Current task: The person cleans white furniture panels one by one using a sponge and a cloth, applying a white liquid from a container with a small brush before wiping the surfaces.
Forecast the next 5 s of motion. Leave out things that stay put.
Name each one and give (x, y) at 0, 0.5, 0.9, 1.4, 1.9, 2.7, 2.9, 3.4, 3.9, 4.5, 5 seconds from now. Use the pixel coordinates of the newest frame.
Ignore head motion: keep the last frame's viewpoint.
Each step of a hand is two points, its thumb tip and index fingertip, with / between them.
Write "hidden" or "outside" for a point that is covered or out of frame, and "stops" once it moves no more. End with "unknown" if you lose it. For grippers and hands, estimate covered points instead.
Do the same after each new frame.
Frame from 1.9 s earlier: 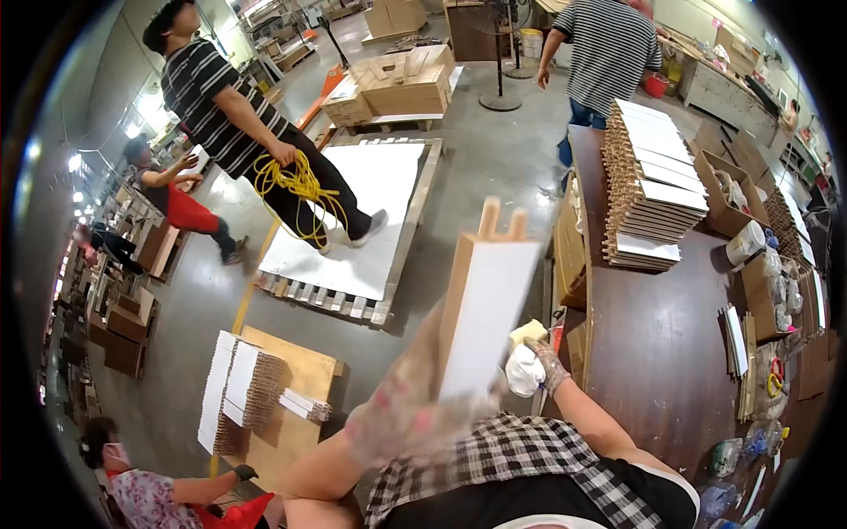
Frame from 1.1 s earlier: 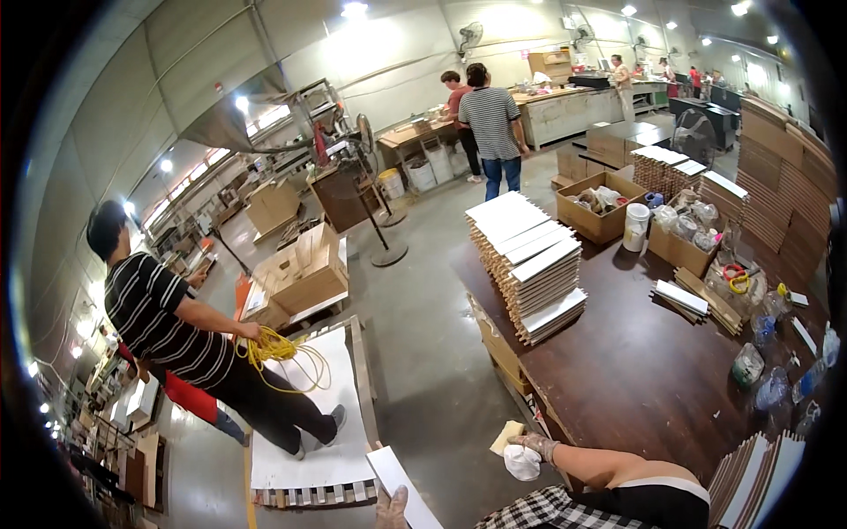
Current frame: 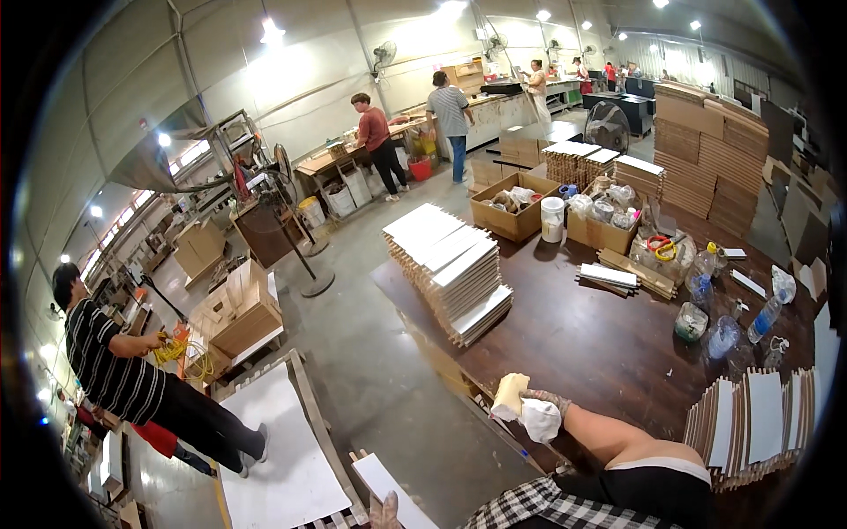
yellow sponge: (510, 395) (519, 390) (507, 395) (504, 396) (508, 392) (512, 387) stops
white cloth: (539, 419) (549, 413) (539, 412) (537, 413) (541, 410) stops
white panel with dowels: (393, 495) (395, 493) (395, 497) (403, 498) (403, 499) (389, 498) (377, 504) (374, 511) (371, 505) (379, 498) (375, 505)
left hand: (392, 495)/(397, 486) (393, 488)/(391, 479) (392, 492)/(393, 483) (404, 493)/(407, 483) (400, 491)/(407, 484) (383, 490)/(392, 484) (374, 496)/(380, 488) (370, 506)/(373, 496) (366, 499)/(371, 492) (374, 490)/(381, 484) (372, 499)/(376, 490)
right hand: (521, 395)/(515, 407) (523, 382)/(512, 396) (516, 384)/(504, 398) (513, 386)/(502, 399) (518, 378)/(504, 393) (519, 375)/(509, 389) stops

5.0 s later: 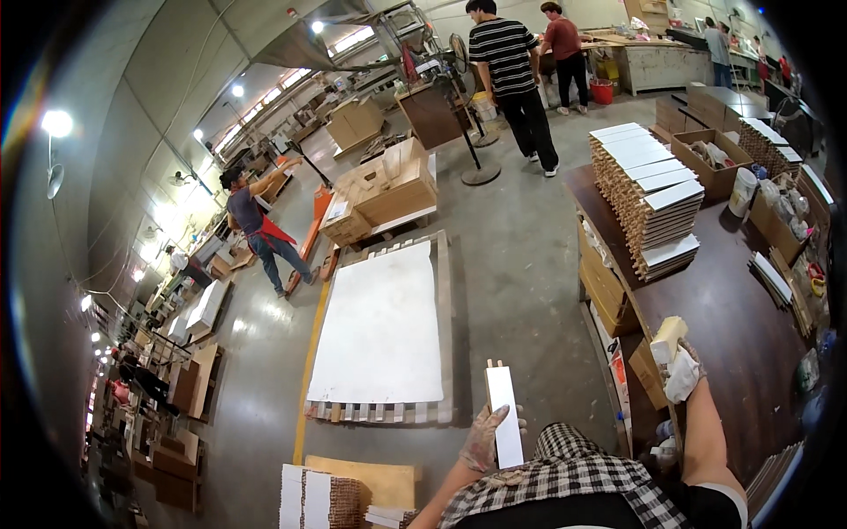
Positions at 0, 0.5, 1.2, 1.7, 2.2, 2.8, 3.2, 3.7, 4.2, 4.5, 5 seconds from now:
yellow sponge: (668, 339) (667, 338) (664, 342) (657, 348) (679, 345) (719, 351) (736, 377) (730, 374) (730, 382) (733, 371) (724, 373)
white cloth: (682, 376) (680, 374) (678, 378) (670, 385) (680, 387) (707, 394) (718, 420) (715, 412) (712, 420) (717, 411) (709, 416)
white panel with dowels: (504, 415) (507, 410) (528, 393) (591, 383) (623, 357) (669, 292) (686, 269) (687, 258) (676, 247) stops
left hand: (506, 407)/(512, 398) (508, 401)/(513, 393) (526, 382)/(536, 381) (589, 374)/(591, 369) (620, 357)/(623, 349) (664, 287)/(671, 289) (678, 276)/(683, 250) (679, 287)/(678, 252) (674, 259)/(680, 242) (677, 265)/(689, 245) (687, 339)/(694, 326)
right hand: (677, 336)/(662, 344) (676, 334)/(661, 341) (672, 338)/(658, 345) (671, 347)/(656, 354) (697, 350)/(679, 345) (728, 361)/(714, 354) (741, 387)/(731, 377) (738, 381)/(723, 373) (738, 389)/(725, 380) (743, 377)/(729, 368) (734, 382)/(719, 373)

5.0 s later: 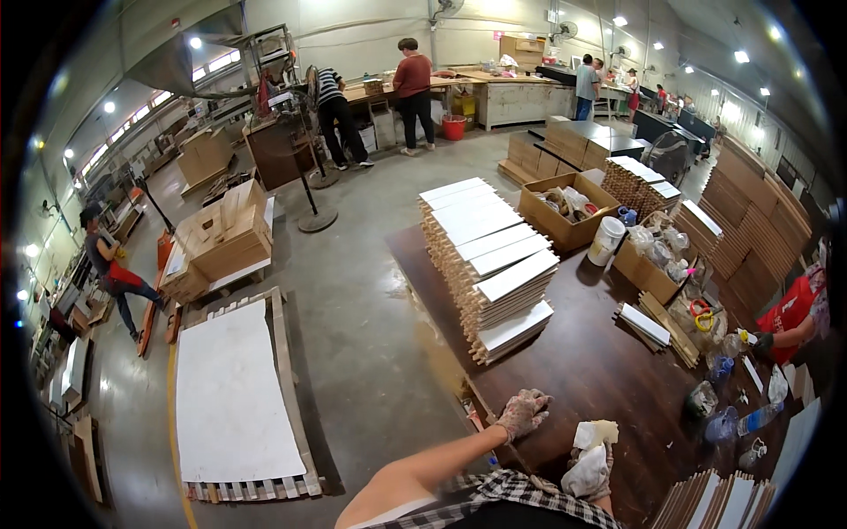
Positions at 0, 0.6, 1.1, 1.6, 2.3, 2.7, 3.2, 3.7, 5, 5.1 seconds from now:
yellow sponge: (596, 434) (573, 423) (570, 422) (569, 438) (602, 487) (608, 492) (617, 469) (620, 476) (633, 488) (644, 501)
white cloth: (586, 475) (566, 462) (560, 462) (556, 479) (588, 525) (596, 528) (609, 507) (611, 511) (610, 528) outside
left hand: (545, 411)/(551, 396) (544, 413)/(550, 400) (545, 415)/(551, 403) (541, 416)/(550, 406) (539, 395)/(541, 389) (546, 395)/(548, 386) (548, 396)/(551, 389) (550, 402)/(551, 393) (587, 402)/(592, 395) (651, 415)/(657, 405)
right hand: (609, 440)/(589, 434) (590, 430)/(564, 426) (586, 426)/(562, 415) (586, 446)/(565, 437) (616, 492)/(598, 485) (622, 498)/(602, 492) (630, 475)/(607, 472) (632, 480)/(608, 478) (639, 501)/(636, 489) (639, 523)/(648, 505)

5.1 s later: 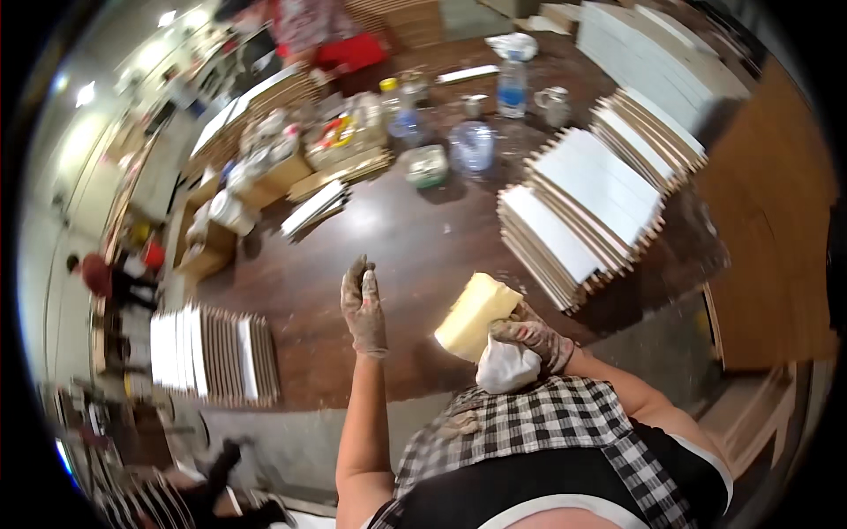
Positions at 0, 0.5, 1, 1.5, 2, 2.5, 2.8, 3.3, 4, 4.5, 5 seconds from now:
yellow sponge: (476, 316) (662, 292) (656, 276) (600, 297) (597, 294) (463, 333) (418, 281) (409, 227) (416, 333) (426, 225) (382, 165)
white cloth: (507, 365) (638, 353) (639, 336) (601, 360) (590, 361) (485, 371) (446, 326) (433, 281) (441, 368) (433, 297) (394, 224)
white panel with dowels: (552, 233) (542, 240) (530, 248) (517, 251) (490, 272) (400, 322) (387, 349) (386, 351) (355, 327) (362, 321) (391, 334)
left hand: (368, 274)/(364, 259) (568, 273)/(580, 253) (546, 258)/(492, 227) (526, 253)/(499, 242) (488, 262)/(497, 266) (397, 326)/(382, 293) (380, 353)/(350, 313) (380, 356)/(349, 315) (340, 331)/(327, 299) (335, 318)/(352, 295) (361, 325)/(385, 313)
right hand: (502, 334)/(490, 308) (666, 314)/(649, 290) (660, 297)/(641, 272) (584, 328)/(586, 288) (608, 308)/(592, 292) (474, 362)/(461, 304) (423, 310)/(415, 271) (409, 252)/(412, 219) (436, 369)/(410, 319) (453, 271)/(437, 236) (372, 197)/(384, 150)

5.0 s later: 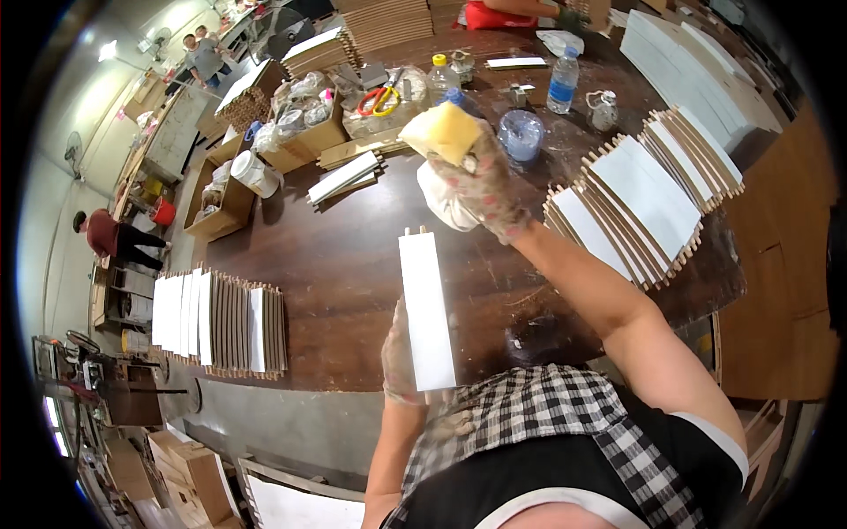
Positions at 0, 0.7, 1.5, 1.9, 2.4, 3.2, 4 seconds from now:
yellow sponge: (441, 134) (510, 212) (489, 254) (465, 299) (442, 197) (460, 301) (442, 271)
white cloth: (446, 197) (512, 284) (503, 318) (487, 344) (462, 250) (485, 340) (470, 316)
white panel with dowels: (426, 311) (392, 283) (382, 326) (384, 311) (403, 317) (384, 287) (391, 300)
left hand: (397, 299)/(423, 288) (403, 295)/(393, 273) (374, 313)/(369, 295) (379, 294)/(369, 269) (400, 305)/(384, 271) (375, 269)/(374, 250) (381, 289)/(378, 261)
right hand: (426, 165)/(445, 119) (533, 221)/(510, 209) (491, 287)/(492, 255) (479, 336)/(457, 275) (439, 226)/(441, 190) (475, 341)/(450, 290) (447, 300)/(436, 257)

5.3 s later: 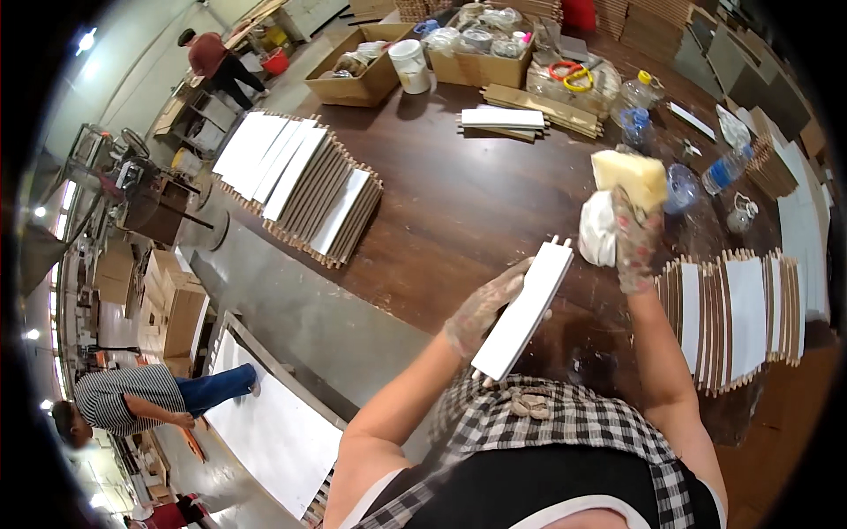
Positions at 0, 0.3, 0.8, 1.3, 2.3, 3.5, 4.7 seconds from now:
yellow sponge: (630, 179) (609, 247) (618, 282) (641, 357) (605, 385) (647, 387) (662, 400)
white cloth: (598, 229) (587, 300) (596, 334) (615, 398) (593, 426) (609, 411) (624, 437)
white panel with dowels: (523, 311) (422, 256) (339, 206) stops
white panel with dowels: (690, 317) (690, 317) (690, 317) (690, 317) (652, 310) (630, 293) (639, 304)
left hand: (519, 276)/(537, 268) (440, 253)/(411, 215) (351, 206)/(338, 184) (619, 257)/(622, 232) (641, 254)/(643, 259) (631, 254)/(631, 242) (653, 325)/(635, 269)
right hand: (638, 208)/(625, 188) (615, 261)/(614, 241) (607, 303)/(620, 282) (613, 377)/(656, 351) (598, 402)/(611, 377) (632, 399)/(633, 388) (660, 418)/(655, 398)

